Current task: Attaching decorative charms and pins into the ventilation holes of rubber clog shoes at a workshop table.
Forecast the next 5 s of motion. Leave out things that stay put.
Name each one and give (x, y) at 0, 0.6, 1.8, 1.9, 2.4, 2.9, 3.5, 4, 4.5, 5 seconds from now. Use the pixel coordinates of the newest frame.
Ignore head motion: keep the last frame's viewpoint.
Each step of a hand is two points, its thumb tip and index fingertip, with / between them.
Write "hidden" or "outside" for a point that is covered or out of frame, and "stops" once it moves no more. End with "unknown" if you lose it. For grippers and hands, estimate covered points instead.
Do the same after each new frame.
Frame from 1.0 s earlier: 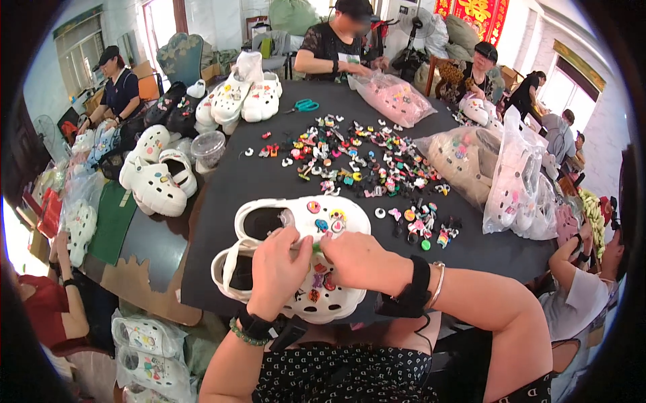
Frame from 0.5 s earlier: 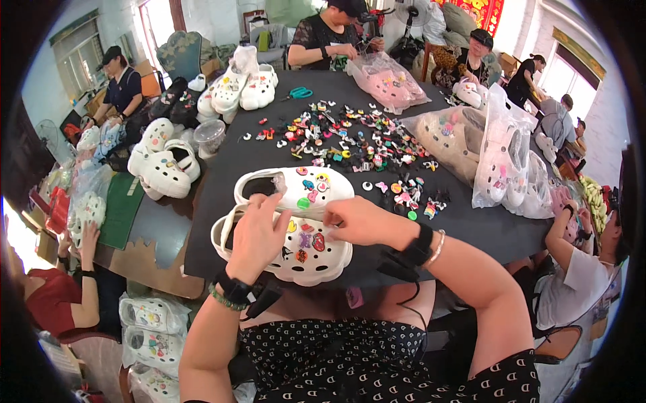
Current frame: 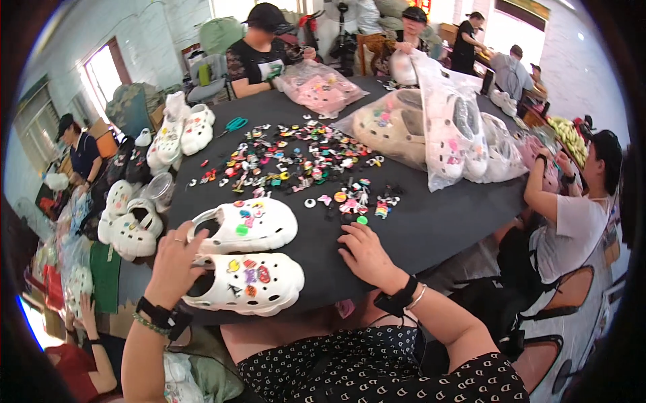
pair of white clogs with colorful charms: (242, 255) (235, 263) (122, 285) stops
pair of white clogs with pink cartoon charms: (453, 134) (453, 134) (453, 134) (453, 134) (453, 134) (452, 139) (422, 148) (275, 257) (273, 260) (280, 262)
translucent plastic shoe bag: (450, 121) (450, 121) (450, 121) (450, 121) (450, 121) (450, 126) (414, 131) (253, 254) (260, 259) (272, 262)
left hand: (201, 272)/(205, 236) (198, 277)/(195, 270) (123, 295)/(118, 292) (128, 290)/(118, 284) (207, 272)/(192, 259) (212, 274)/(200, 264) (221, 274)/(208, 263) (183, 290)/(184, 281) (201, 289)/(195, 276) (210, 306)/(205, 294)
right hand: (343, 252)/(343, 239) (348, 252)/(345, 240) (345, 252)/(344, 241) (343, 253)/(342, 242) (419, 185)/(419, 170) (457, 151)/(463, 133) (453, 138)/(452, 126) (297, 261)/(275, 255) (348, 266)/(348, 237) (357, 286)/(358, 262)

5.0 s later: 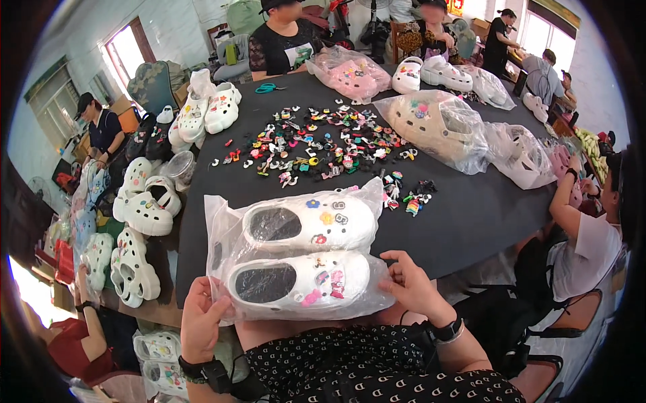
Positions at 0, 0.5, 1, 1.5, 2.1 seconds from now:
pair of white clogs with pink cartoon charms: (303, 254) (305, 253) (304, 250) (307, 250) (253, 239)
translucent plastic shoe bag: (295, 254) (296, 252) (297, 251) (299, 252) (439, 180)
left hand: (225, 295)/(220, 282) (181, 271)/(193, 260) (247, 276)/(243, 227) (264, 266)/(262, 242) (212, 267)/(205, 251)
right hand: (379, 285)/(384, 260) (396, 279)/(397, 258) (390, 267)/(396, 246) (367, 261)/(376, 225) (522, 216)/(527, 206)

